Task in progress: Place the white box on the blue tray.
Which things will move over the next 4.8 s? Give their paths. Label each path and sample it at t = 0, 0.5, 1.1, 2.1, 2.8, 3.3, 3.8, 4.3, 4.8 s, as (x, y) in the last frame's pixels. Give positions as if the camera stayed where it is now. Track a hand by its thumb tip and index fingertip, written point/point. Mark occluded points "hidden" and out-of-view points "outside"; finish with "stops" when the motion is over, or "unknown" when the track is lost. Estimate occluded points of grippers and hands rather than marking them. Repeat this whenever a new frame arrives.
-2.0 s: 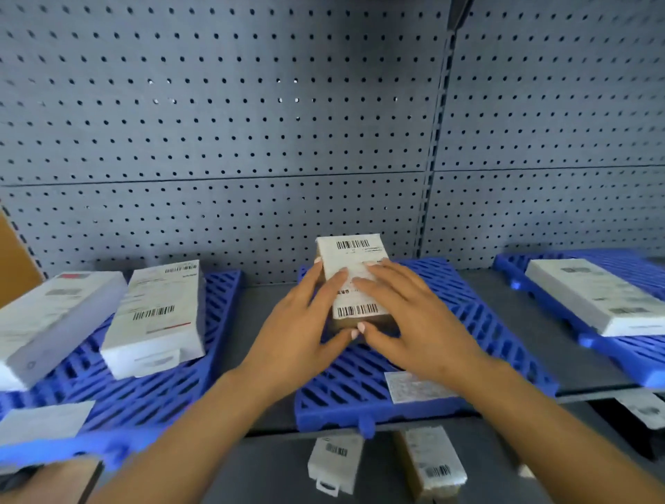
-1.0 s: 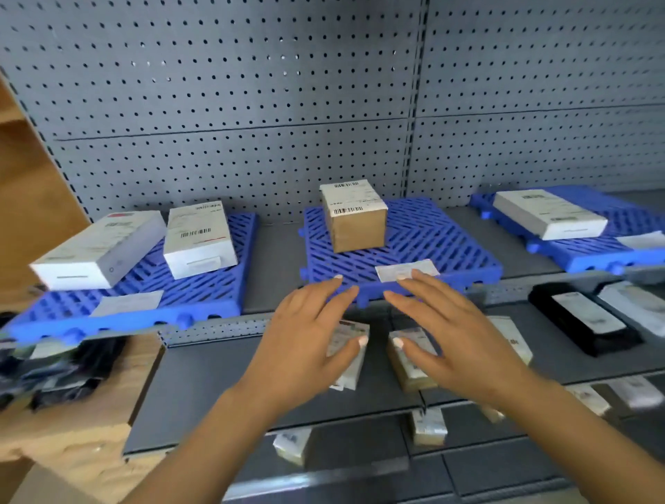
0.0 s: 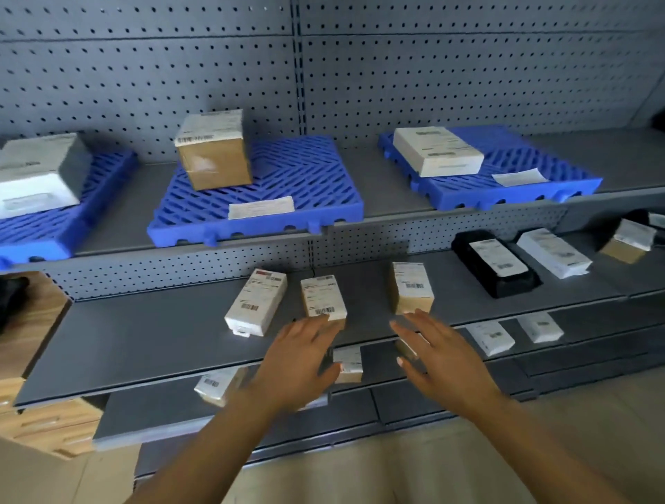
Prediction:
brown cardboard box with white label: (323, 299) (323, 299) (323, 299) (333, 328) (215, 394) (150, 237) (175, 123) (176, 102) (206, 86)
brown cardboard box with white label: (410, 287) (410, 287) (410, 287) (438, 308) (386, 360) (354, 205) (326, 127) (301, 132) (299, 129)
left hand: (340, 371)/(338, 331) (364, 328)/(353, 296) (355, 319)/(346, 291) (360, 357)/(351, 324) (239, 471)/(227, 395) (177, 305)/(158, 228) (202, 156)/(179, 105) (204, 119)/(176, 79) (224, 83)/(213, 58)
right hand: (399, 362)/(394, 326) (420, 318)/(412, 286) (399, 314)/(394, 282) (443, 337)/(430, 318) (392, 427)/(378, 375) (349, 263)/(336, 208) (314, 145)/(300, 127) (291, 144)/(286, 120) (300, 147)/(293, 126)

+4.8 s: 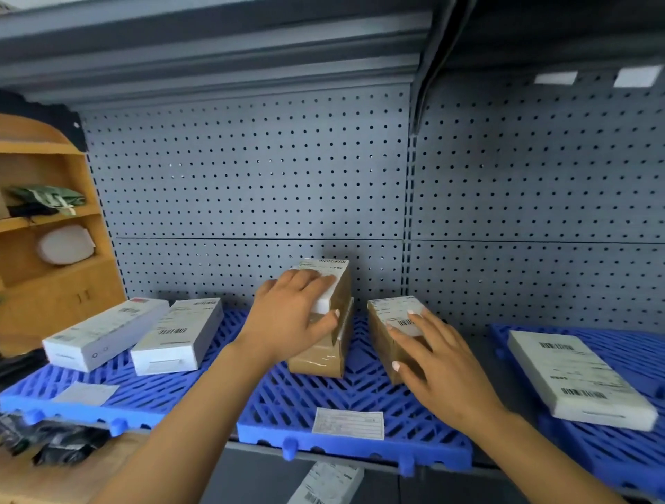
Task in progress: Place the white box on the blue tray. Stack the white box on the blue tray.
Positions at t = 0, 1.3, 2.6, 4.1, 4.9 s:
brown cardboard box with white label: (400, 333) (416, 337) stops
left hand: (337, 309)/(333, 276) outside unknown
right hand: (400, 362)/(395, 332) outside unknown

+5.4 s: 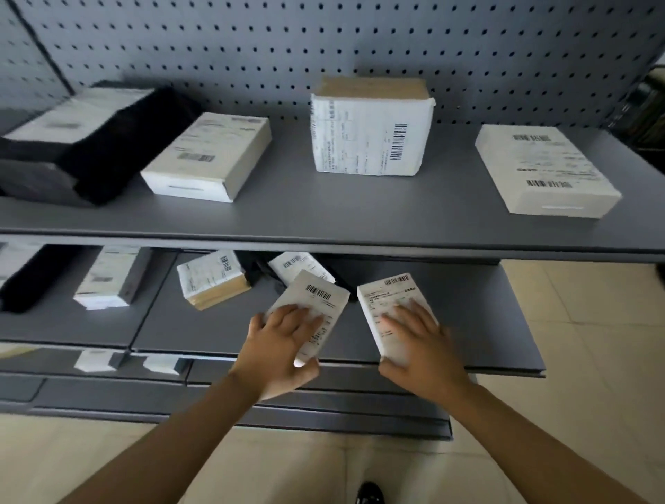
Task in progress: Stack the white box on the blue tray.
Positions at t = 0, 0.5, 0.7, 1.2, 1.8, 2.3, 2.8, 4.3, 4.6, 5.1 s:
flat white box with barcode label: (306, 315) outside outside outside outside outside outside outside outside hidden
flat white box with barcode label: (397, 315) (139, 358) outside outside outside outside outside outside outside hidden
left hand: (318, 366)/(320, 323) outside outside outside outside outside outside outside outside outside
right hand: (385, 359)/(382, 310) (77, 461)/(90, 391) outside outside outside outside outside outside outside outside

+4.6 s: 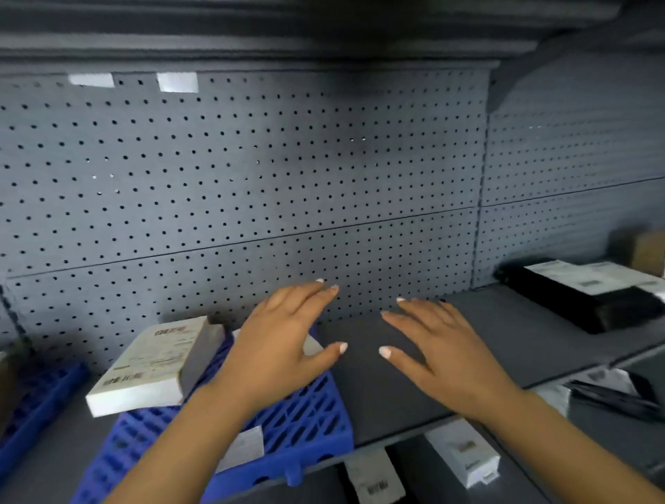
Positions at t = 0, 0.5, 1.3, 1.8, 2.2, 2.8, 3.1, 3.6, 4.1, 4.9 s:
brown box with large white label: (644, 251) (644, 251) (644, 251) (644, 251) (644, 251) (644, 251) (649, 255) (630, 258) (622, 248) (626, 243)
left hand: (348, 342)/(338, 288) outside outside outside outside outside outside outside outside/(654, 236) outside
right hand: (386, 344)/(385, 320) outside outside outside outside outside outside outside outside outside

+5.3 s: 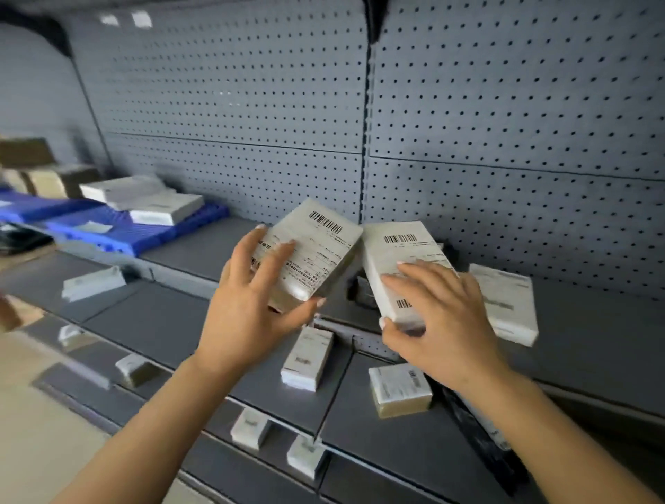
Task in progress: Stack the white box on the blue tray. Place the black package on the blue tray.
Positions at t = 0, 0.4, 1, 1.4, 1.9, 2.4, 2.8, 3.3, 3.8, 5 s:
brown box with large white label: (306, 255) (99, 281) outside (31, 185) (51, 178) (31, 169) (13, 154) (39, 151) (58, 155) hidden
white box with two barcodes: (407, 272) (220, 265) (141, 200) (169, 201) (186, 208) (194, 208) stops
left hand: (316, 299)/(287, 248) (93, 325)/(70, 282) (7, 231)/outside (20, 201)/(10, 181) (21, 189)/(26, 172) (4, 179)/(3, 160) outside (6, 156)/(14, 141) (19, 155)/(28, 142) (72, 199)/(96, 175)
right hand: (379, 320)/(377, 282) (173, 315)/(175, 282) (93, 222)/(101, 205) (118, 215)/(126, 201) (109, 202)/(136, 193) (45, 191)/(49, 161) outside/(0, 144) (11, 171)/(7, 131) (36, 164)/(33, 129) (69, 210)/(99, 184)

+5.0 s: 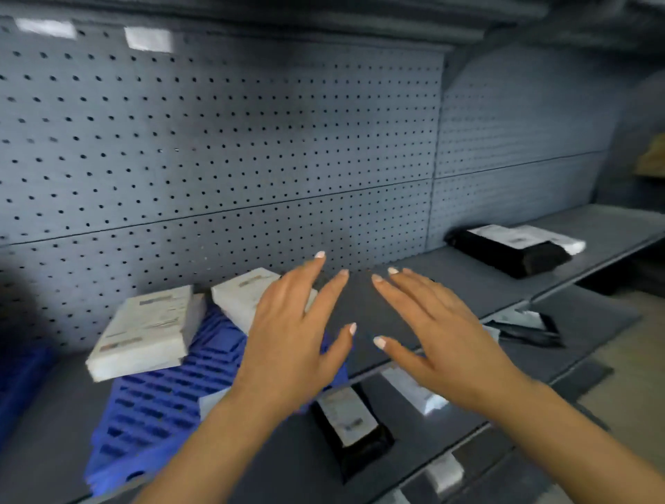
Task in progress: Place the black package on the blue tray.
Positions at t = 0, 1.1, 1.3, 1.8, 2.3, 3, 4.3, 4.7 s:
black plastic package with white label: (509, 249) (509, 249) (509, 249) (509, 249) (509, 249) (508, 250) (446, 338) (353, 395)
flat white box with shipping label: (554, 239) (554, 239) (554, 239) (554, 239) (554, 239) (571, 228) (526, 270) (462, 276)
left hand: (358, 321)/(345, 274) (602, 247)/(589, 226) (584, 246)/(572, 227) (553, 234)/(529, 222) (568, 240)/(527, 234) (568, 246)/(527, 238) (561, 345)/(510, 319) (489, 398)/(431, 369)
right hand: (383, 335)/(384, 278) (625, 273)/(623, 248) (607, 262)/(603, 242) (564, 239)/(544, 224) (557, 246)/(540, 227) (588, 243)/(561, 233) (560, 303)/(517, 286) (493, 320)/(446, 302)

